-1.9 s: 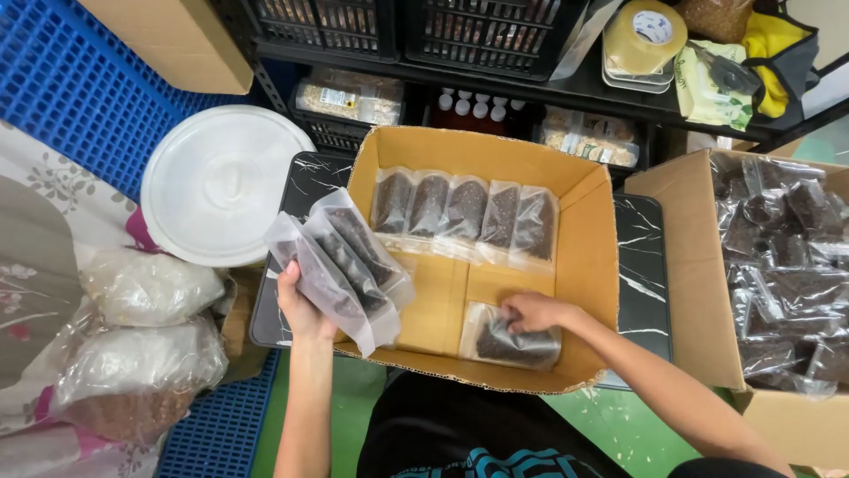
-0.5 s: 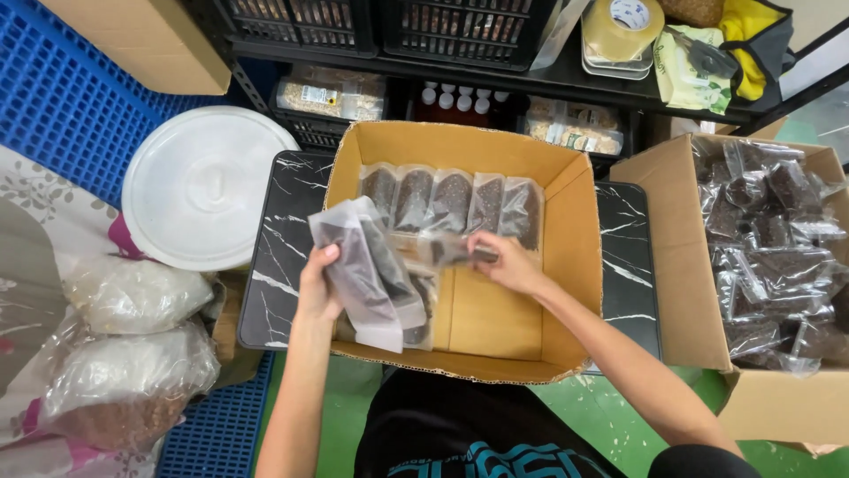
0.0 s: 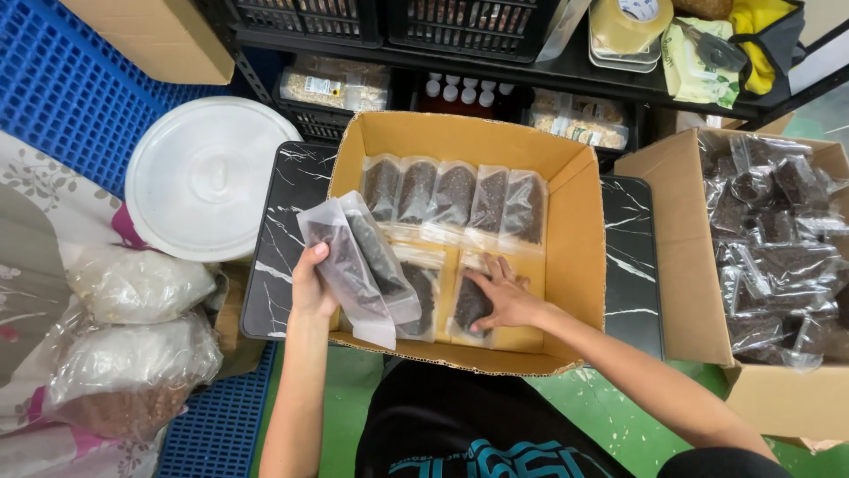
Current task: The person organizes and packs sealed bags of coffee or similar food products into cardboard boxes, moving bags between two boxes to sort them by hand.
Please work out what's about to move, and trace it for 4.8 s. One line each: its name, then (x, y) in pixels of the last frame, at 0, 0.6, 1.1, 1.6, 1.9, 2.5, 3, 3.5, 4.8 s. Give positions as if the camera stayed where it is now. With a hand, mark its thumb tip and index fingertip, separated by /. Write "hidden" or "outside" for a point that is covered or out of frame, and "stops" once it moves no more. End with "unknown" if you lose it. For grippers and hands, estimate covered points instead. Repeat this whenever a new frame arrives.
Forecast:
frosted pouch of dark grains: (471, 301) (441, 303) (440, 300) stops
frosted pouch of dark grains: (345, 275) (353, 275) (446, 291) (476, 295) (470, 300) (477, 305) stops
frosted pouch of dark grains: (382, 259) (390, 258) (494, 245) (515, 214) (529, 267) (526, 311) (526, 317) (520, 305) (516, 319)
left hand: (330, 244)/(333, 226) (337, 239)/(337, 220) (457, 259)/(440, 248) (497, 323)/(509, 312) (465, 348)/(489, 332) (458, 344)/(490, 304) (461, 345)/(492, 307) (458, 340)/(489, 301) (565, 296)/(562, 258)
right hand: (473, 333)/(463, 276) (447, 348)/(444, 310) (470, 242)/(466, 201) (529, 224)/(509, 198) (551, 296)/(517, 293) (536, 344)/(516, 313) (527, 276)/(522, 278) (525, 268)/(518, 272) (758, 283)/(760, 241)

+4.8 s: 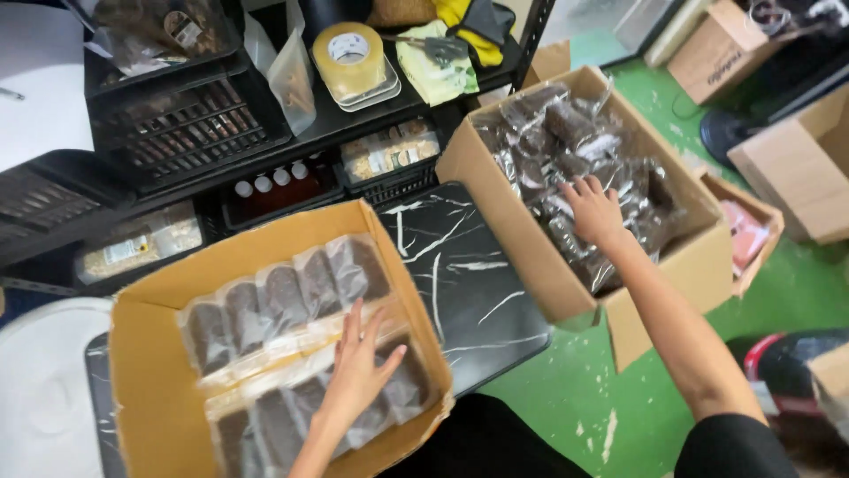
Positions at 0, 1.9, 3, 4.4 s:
clear bag of coffee beans: (573, 228) (201, 374) (200, 389) (200, 389)
clear bag of coffee beans: hidden (509, 72) (249, 365) (239, 374)
clear bag of coffee beans: hidden hidden (576, 167) (271, 372)
left hand: (402, 348)/(387, 310) (231, 403)/(202, 369) (282, 370)/(256, 342) (293, 376)/(278, 340)
right hand: (581, 218)/(561, 184) (551, 106)/(550, 103) (568, 184)/(594, 148) (343, 353)/(301, 376)

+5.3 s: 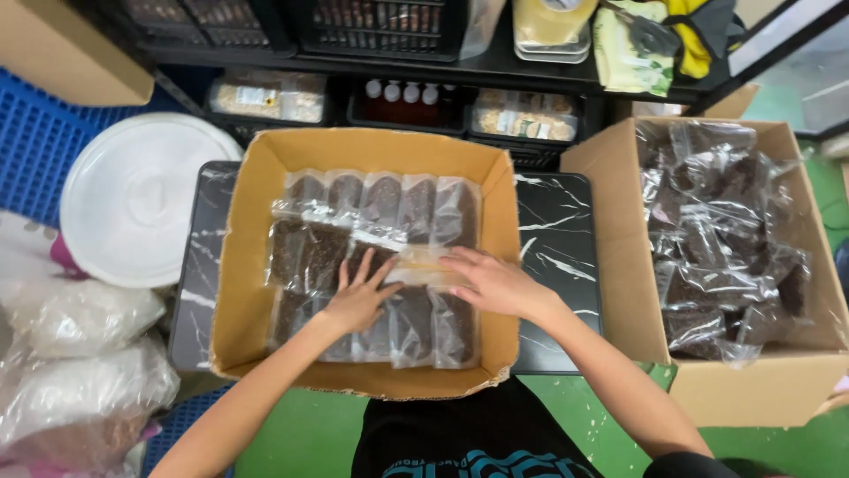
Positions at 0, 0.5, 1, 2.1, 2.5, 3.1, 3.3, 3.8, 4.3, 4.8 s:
clear bag of coffee beans: hidden (709, 248) (715, 208) (407, 243) (408, 248) (411, 256) stops
clear bag of coffee beans: hidden hidden hidden (701, 245) (727, 203) (455, 240) (454, 245) (462, 249) (456, 265) (456, 265)
left hand: (379, 314)/(400, 289) (389, 284)/(395, 251) (611, 269)/(603, 226) (390, 292)/(418, 265) (359, 290)/(408, 260) (383, 302)/(408, 265) (388, 295)/(409, 265) (392, 292)/(411, 265) (433, 283)/(446, 249) (667, 209)/(662, 203)
right hand: (458, 291)/(443, 265) (690, 284)/(703, 241) (701, 246)/(739, 237) (697, 276)/(725, 271) (717, 240)/(754, 218) (433, 231)/(414, 231) (437, 253)/(425, 206) (451, 258)/(453, 217) (463, 251)/(463, 218) (733, 220)/(725, 221)

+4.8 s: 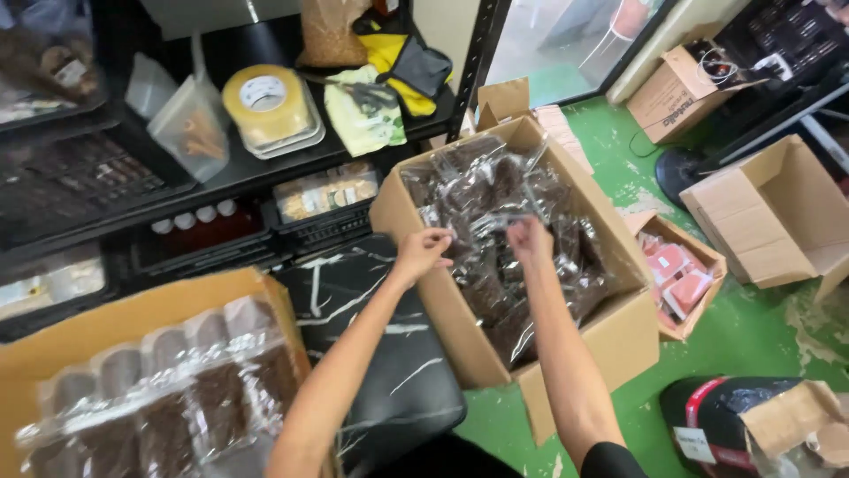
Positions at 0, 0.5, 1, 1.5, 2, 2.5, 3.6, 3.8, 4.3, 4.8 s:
clear bag of coffee beans: (501, 246) (504, 219) (344, 236) outside outside outside stops
clear bag of coffee beans: hidden (440, 213) (72, 444) outside outside outside outside outside stops
clear bag of coffee beans: hidden hidden hidden hidden hidden hidden hidden hidden (523, 262) (427, 295)
left hand: (448, 241)/(446, 235) (443, 198)/(437, 202) outside outside outside outside outside outside/(210, 430) (409, 399)/(410, 368) (311, 384)/(333, 344)
right hand: (520, 217)/(518, 218) (506, 218)/(520, 209) (379, 239)/(388, 232) outside outside outside/(34, 475) (231, 376)/(202, 373) (463, 221)/(460, 206) (524, 281)/(512, 249) (459, 275)/(432, 273)

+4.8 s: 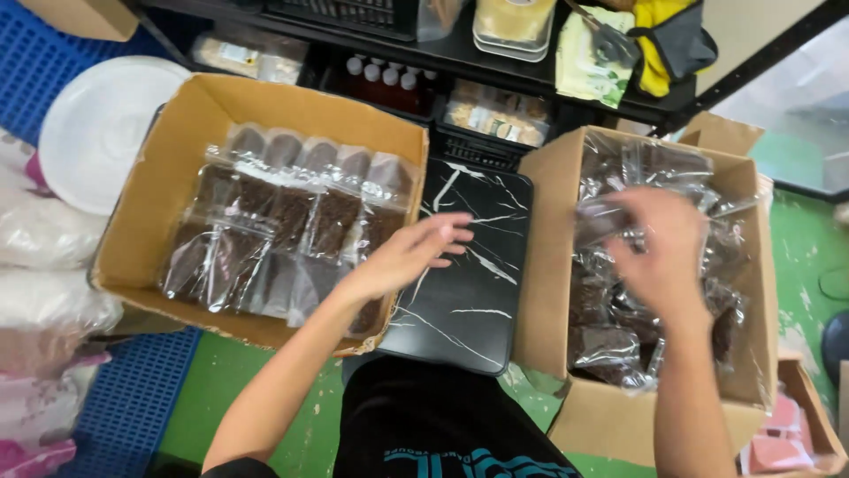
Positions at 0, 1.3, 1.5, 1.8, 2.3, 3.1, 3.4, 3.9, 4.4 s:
clear bag of coffee beans: (604, 223) (284, 253) (272, 268) (279, 269) (260, 272) stops
clear bag of coffee beans: hidden hidden hidden hidden hidden (638, 332) (660, 336) (661, 173) (344, 263)
clear bag of coffee beans: hidden hidden hidden hidden hidden hidden hidden (671, 189) (335, 263)
clear bag of coffee beans: hidden hidden hidden hidden hidden (591, 305) (626, 304) (587, 169) (32, 145)
clear bag of coffee beans: hidden hidden hidden hidden hidden hidden (594, 330) (531, 248) (126, 241)
left hand: (452, 231)/(471, 220) (271, 244)/(273, 226) (263, 258)/(263, 244) (274, 274)/(260, 255) (483, 187)/(486, 178) (572, 323)/(602, 302) (618, 315)/(627, 293) (561, 210)/(553, 208) (58, 188)/(52, 230)
right hand: (616, 239)/(596, 220) (315, 246)/(326, 201) (273, 268)/(296, 223) (277, 283)/(294, 241) (466, 212)/(481, 178) (627, 331)/(667, 315) (669, 339)/(687, 327) (640, 228)/(697, 195) (330, 214)/(325, 209)

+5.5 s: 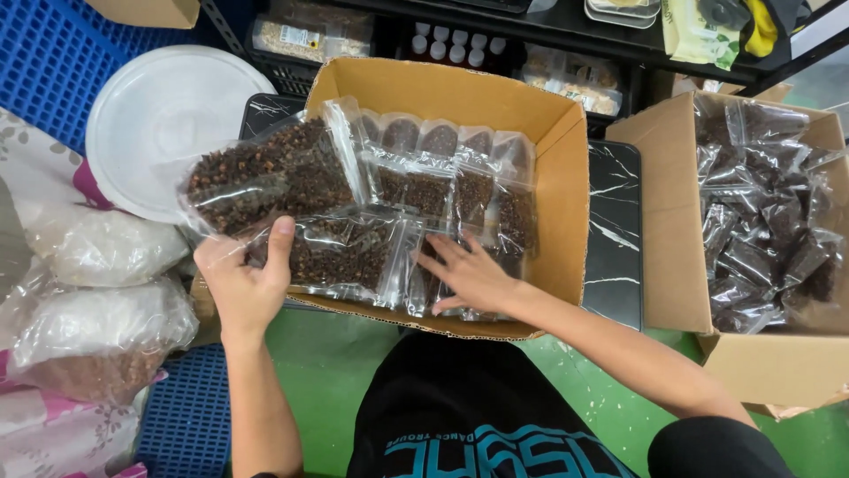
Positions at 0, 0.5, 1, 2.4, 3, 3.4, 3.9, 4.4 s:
clear bag of coffee beans: (272, 173) (321, 174) (294, 164) (313, 169) (412, 169) (373, 133) (351, 130) (351, 130)
clear bag of coffee beans: (342, 252) (375, 258) (353, 247) (331, 204) (399, 193) (233, 248) (307, 175) (393, 129)
left hand: (284, 219)/(269, 277) (331, 218)/(305, 269) (300, 215)/(282, 268) (312, 209)/(298, 269) (413, 217)/(408, 223) (277, 252)/(267, 239) (320, 202)/(317, 219) (360, 190)/(362, 164)
right hand: (432, 311)/(420, 254) (466, 312)/(457, 263) (462, 303)/(457, 262) (494, 246)/(489, 231) (421, 233)/(420, 151) (359, 157)/(392, 124) (380, 131)/(365, 146) (380, 118)/(420, 108)

